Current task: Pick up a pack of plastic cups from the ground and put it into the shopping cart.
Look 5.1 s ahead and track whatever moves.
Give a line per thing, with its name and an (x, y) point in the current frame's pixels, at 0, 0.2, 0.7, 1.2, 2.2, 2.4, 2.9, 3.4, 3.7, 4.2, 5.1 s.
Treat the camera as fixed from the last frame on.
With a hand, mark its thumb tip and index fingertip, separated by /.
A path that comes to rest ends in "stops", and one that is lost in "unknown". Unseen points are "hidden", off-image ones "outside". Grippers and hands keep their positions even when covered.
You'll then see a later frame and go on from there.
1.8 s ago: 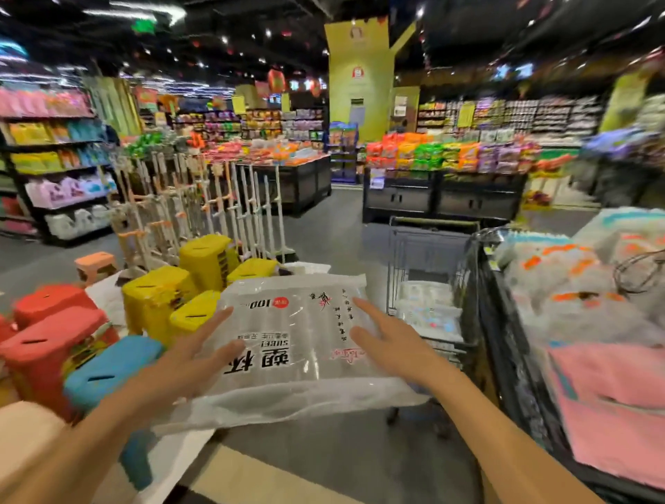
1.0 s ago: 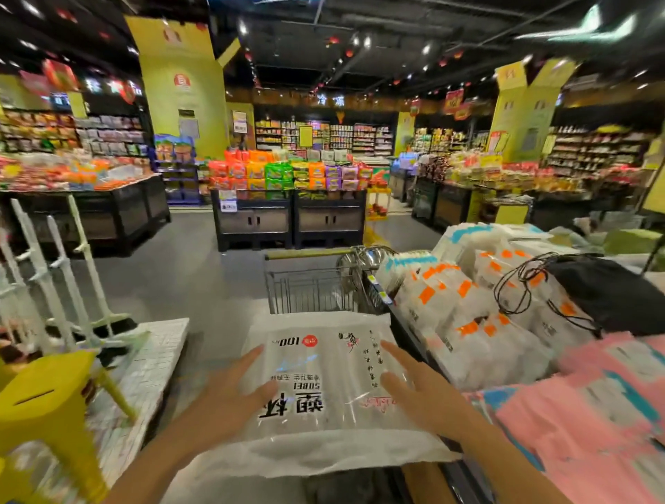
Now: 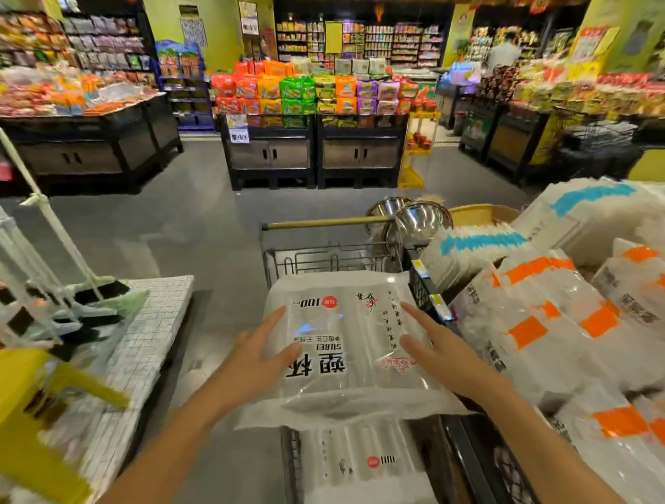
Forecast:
clear pack of plastic cups: (345, 346) (342, 326) (343, 337) (343, 339) hidden hidden hidden hidden hidden hidden hidden
left hand: (301, 340)/(285, 302) (303, 317)/(291, 289) (323, 335)/(309, 318) (324, 341)/(309, 325) outside unknown
right hand: (400, 333)/(398, 298) (385, 317)/(386, 290) (371, 332)/(369, 315) (366, 333)/(364, 317) (62, 345)/(39, 319) outside unknown

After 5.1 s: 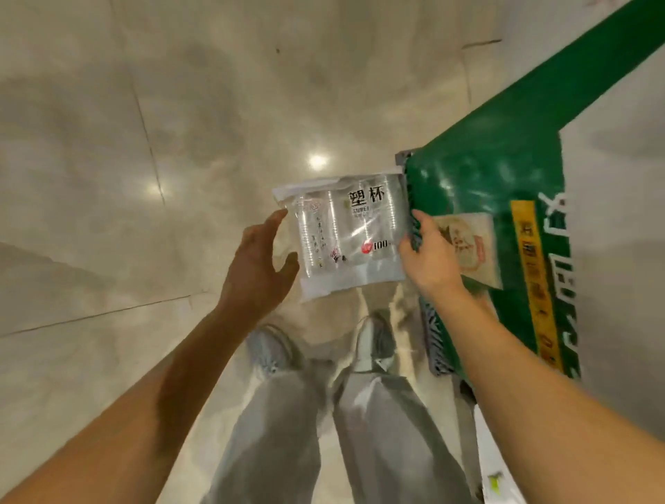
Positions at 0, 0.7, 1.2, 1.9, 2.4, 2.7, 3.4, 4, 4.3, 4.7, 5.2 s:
clear pack of plastic cups: (348, 231) (324, 235) hidden hidden hidden hidden hidden hidden hidden hidden outside
left hand: (297, 255)/(283, 208) (293, 252)/(269, 209) unknown
right hand: (401, 239)/(415, 212) (374, 228)/(381, 197) unknown

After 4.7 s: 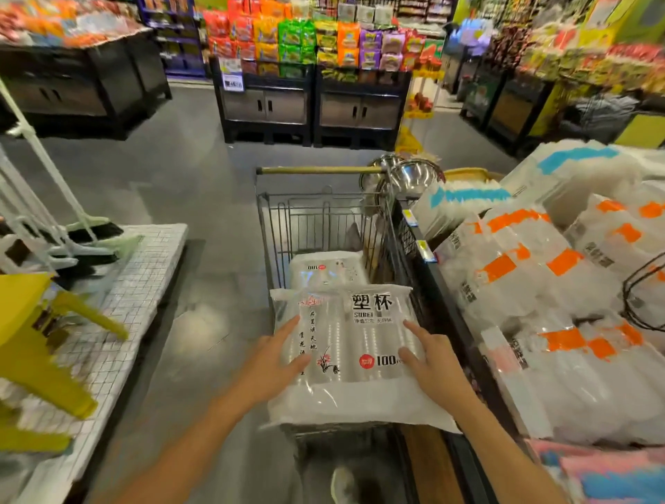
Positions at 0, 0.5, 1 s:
clear pack of plastic cups: (351, 353) (346, 343) (346, 341)
left hand: (310, 354)/(299, 314) (326, 349)/(309, 319) (327, 350)/(309, 320)
right hand: (402, 346)/(407, 318) (381, 342)/(381, 318) (377, 343)/(376, 312)

